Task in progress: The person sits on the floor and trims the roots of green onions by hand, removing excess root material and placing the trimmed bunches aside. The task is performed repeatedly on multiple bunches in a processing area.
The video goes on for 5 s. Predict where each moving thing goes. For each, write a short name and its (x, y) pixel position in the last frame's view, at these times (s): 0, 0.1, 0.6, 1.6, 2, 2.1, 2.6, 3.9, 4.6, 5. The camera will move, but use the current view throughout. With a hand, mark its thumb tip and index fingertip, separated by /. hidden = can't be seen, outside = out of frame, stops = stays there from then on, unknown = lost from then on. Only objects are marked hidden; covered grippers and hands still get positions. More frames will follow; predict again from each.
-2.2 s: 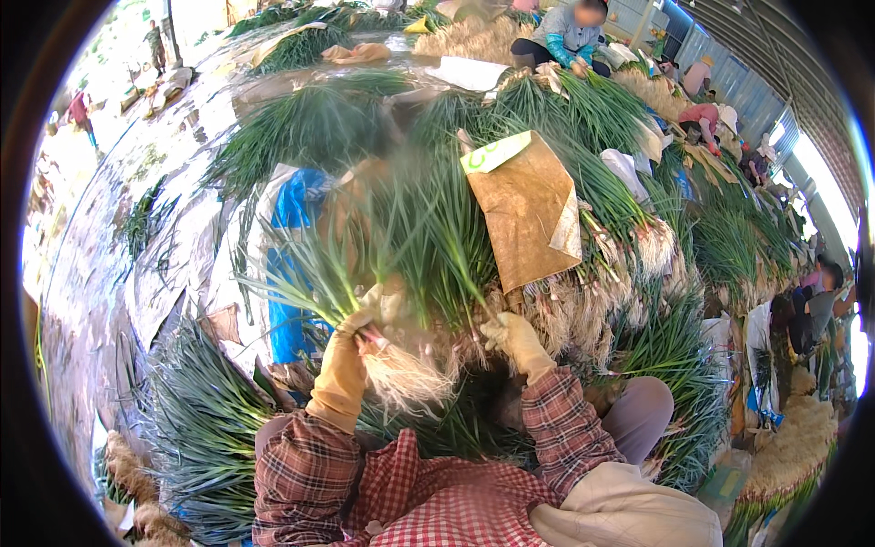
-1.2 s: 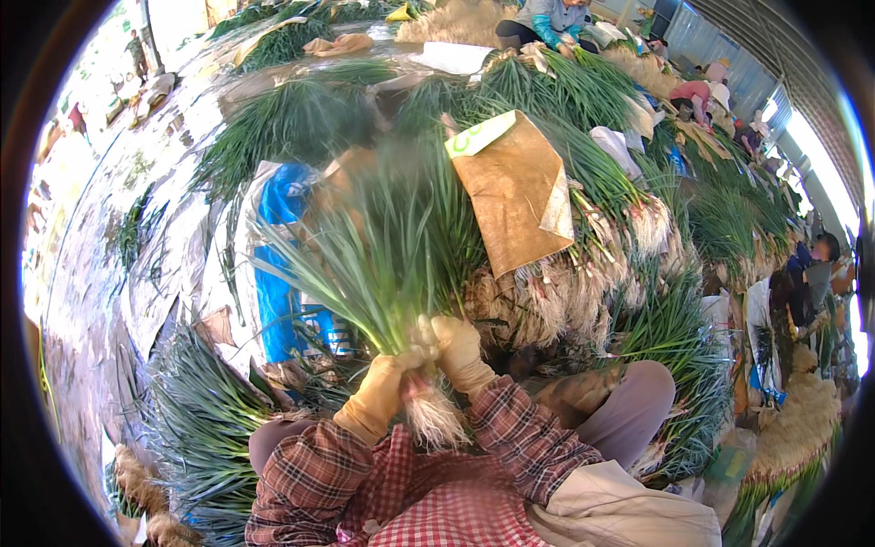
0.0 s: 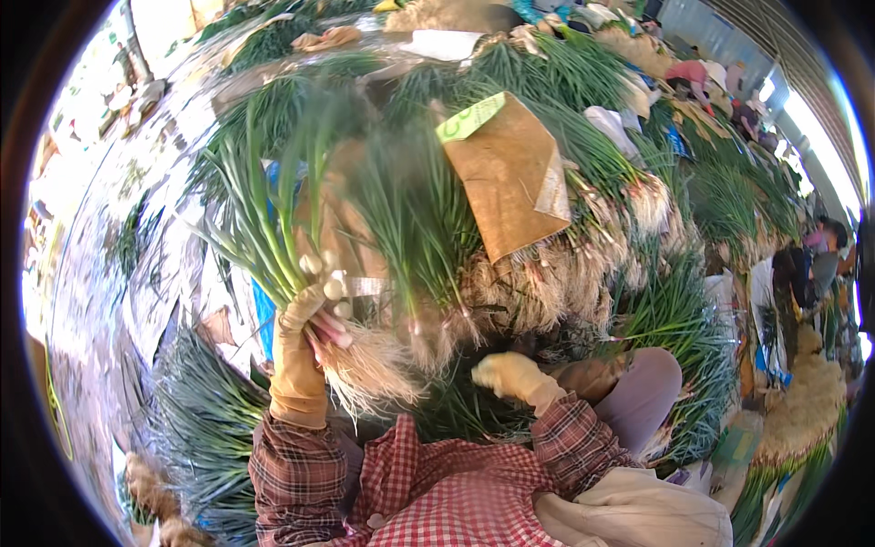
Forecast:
bunch of green onions: (293, 280) (281, 271) (391, 304) (379, 306) (367, 308) (369, 308) (301, 288) (283, 284) (338, 293) (373, 307)
left hand: (317, 292)/(328, 282) (305, 282)/(322, 278) (425, 326)/(440, 325) (409, 325)/(419, 320) (399, 338)/(406, 326) (398, 337)/(405, 331) (321, 298)/(334, 290) (289, 293)/(305, 279) (359, 305)/(370, 300) (409, 326)/(421, 326)
right hand: (488, 388)/(502, 382) (464, 325)/(480, 329) (452, 356)/(459, 358) (448, 346)/(455, 350) (406, 305)/(397, 318) (405, 324)/(406, 338) (438, 295)/(455, 292) (419, 288)/(426, 247) (471, 302)/(481, 303) (453, 371)/(456, 373)

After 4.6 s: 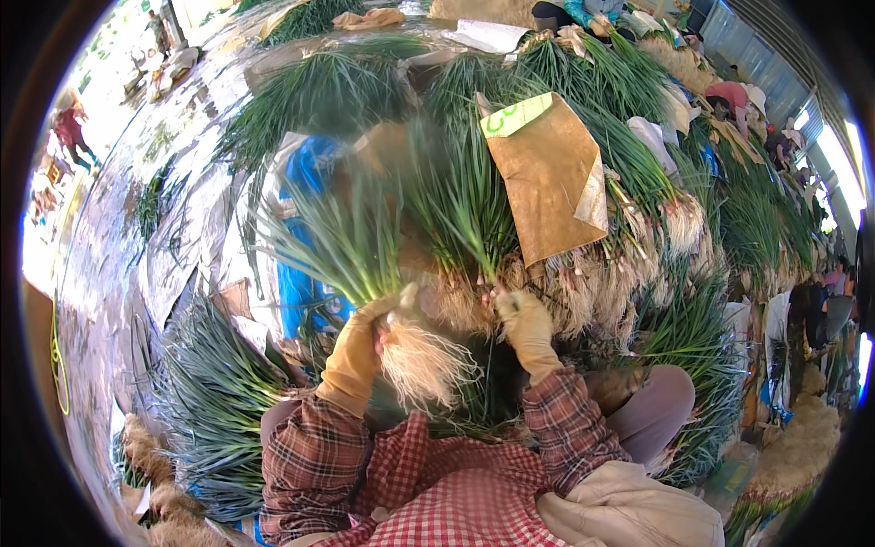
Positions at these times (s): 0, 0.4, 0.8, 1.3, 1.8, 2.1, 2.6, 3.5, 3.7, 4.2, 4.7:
bunch of green onions: (369, 280) (405, 298) (410, 302) (356, 272) (380, 290) (398, 302) (389, 301) (371, 280) (365, 276) (373, 288) (402, 306)
left hand: (390, 294)/(401, 290) (439, 322)/(450, 323) (440, 327)/(449, 323) (375, 292)/(397, 271) (413, 309)/(427, 303) (434, 324)/(447, 323) (410, 319)/(423, 316) (389, 295)/(412, 291) (384, 302)/(407, 285) (408, 304)/(429, 295) (442, 333)/(453, 330)
right hand: (500, 302)/(509, 303) (474, 369)/(476, 371) (448, 306)/(436, 314) (449, 267)/(460, 267) (478, 308)/(479, 308) (444, 363)/(444, 364) (426, 326)/(418, 338) (456, 301)/(468, 298) (460, 264)/(467, 272) (514, 283)/(496, 288) (434, 298)/(429, 319)

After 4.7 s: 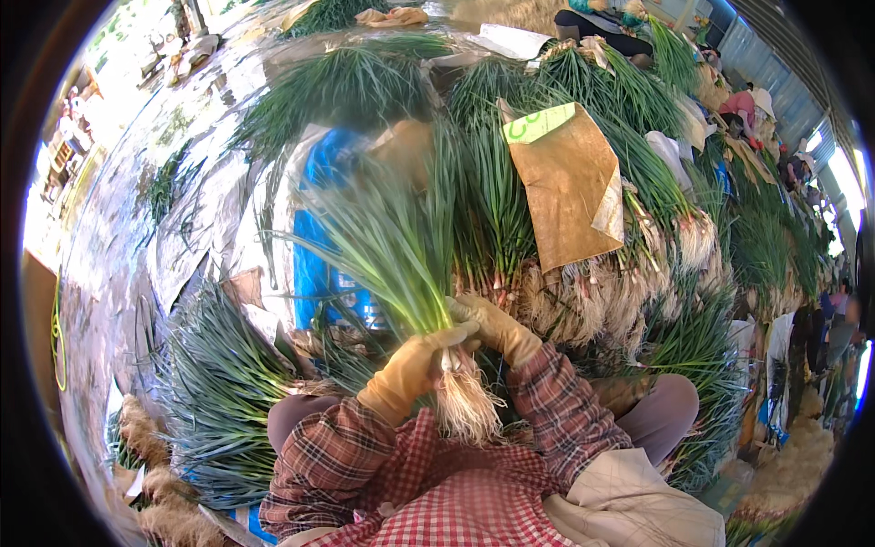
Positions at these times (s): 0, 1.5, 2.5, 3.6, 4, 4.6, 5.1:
bunch of green onions: (421, 304) (416, 285) (403, 278) (420, 291) (420, 301) (391, 274) (431, 298)
left hand: (461, 332)/(471, 330) (435, 312)/(445, 301) (426, 295)/(439, 285) (450, 319)/(465, 312) (452, 325)/(460, 328) (409, 295)/(433, 287) (457, 323)/(473, 319)
right hand: (454, 298)/(447, 318) (466, 367)/(467, 360) (462, 291)/(480, 295) (482, 395)/(489, 388) (454, 315)/(462, 329) (476, 289)/(490, 297) (494, 329)/(471, 339)

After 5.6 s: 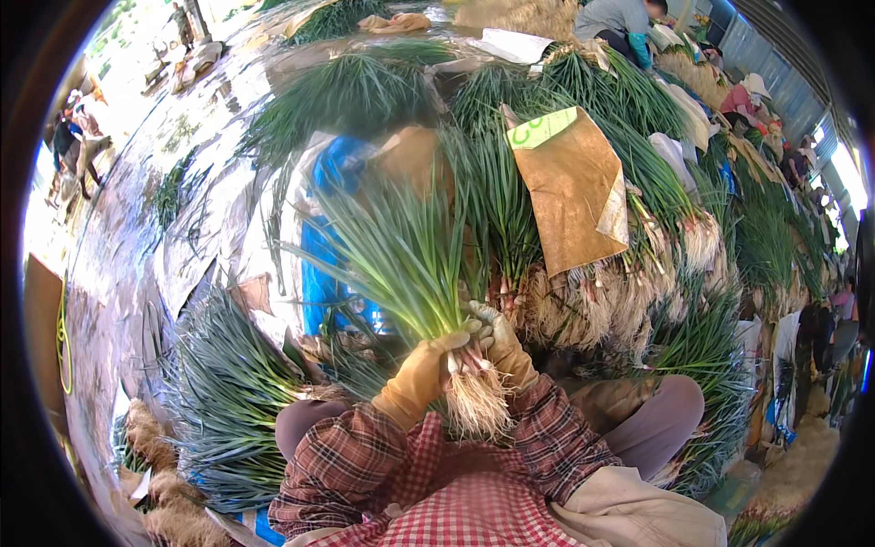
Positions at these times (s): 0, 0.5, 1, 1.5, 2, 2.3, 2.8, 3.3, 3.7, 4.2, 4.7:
bunch of green onions: (435, 308) (423, 301) (427, 306) (461, 238) (395, 227) (105, 447) (194, 505) (279, 490) (239, 476) stops
single green onion: hidden hidden hidden hidden hidden hidden hidden hidden (486, 243) (479, 275) (460, 275)
left hand: (462, 334)/(474, 325) (444, 328)/(454, 316) (448, 324)/(461, 317) (521, 274)/(524, 272) (443, 212)/(461, 191) (122, 405)/(122, 355) (224, 507)/(219, 490) (299, 494)/(309, 492) (243, 398)/(223, 371) (476, 309)/(498, 327) (453, 306)/(464, 321)
right hand: (475, 301)/(469, 312) (481, 385)/(487, 374) (487, 358)/(475, 347) (534, 314)/(509, 297) (644, 358)/(622, 364) (598, 335)/(575, 336) (558, 339)/(541, 343) (511, 368)/(516, 375) (484, 298)/(498, 298) (468, 379)/(467, 383) (463, 306)/(460, 323)

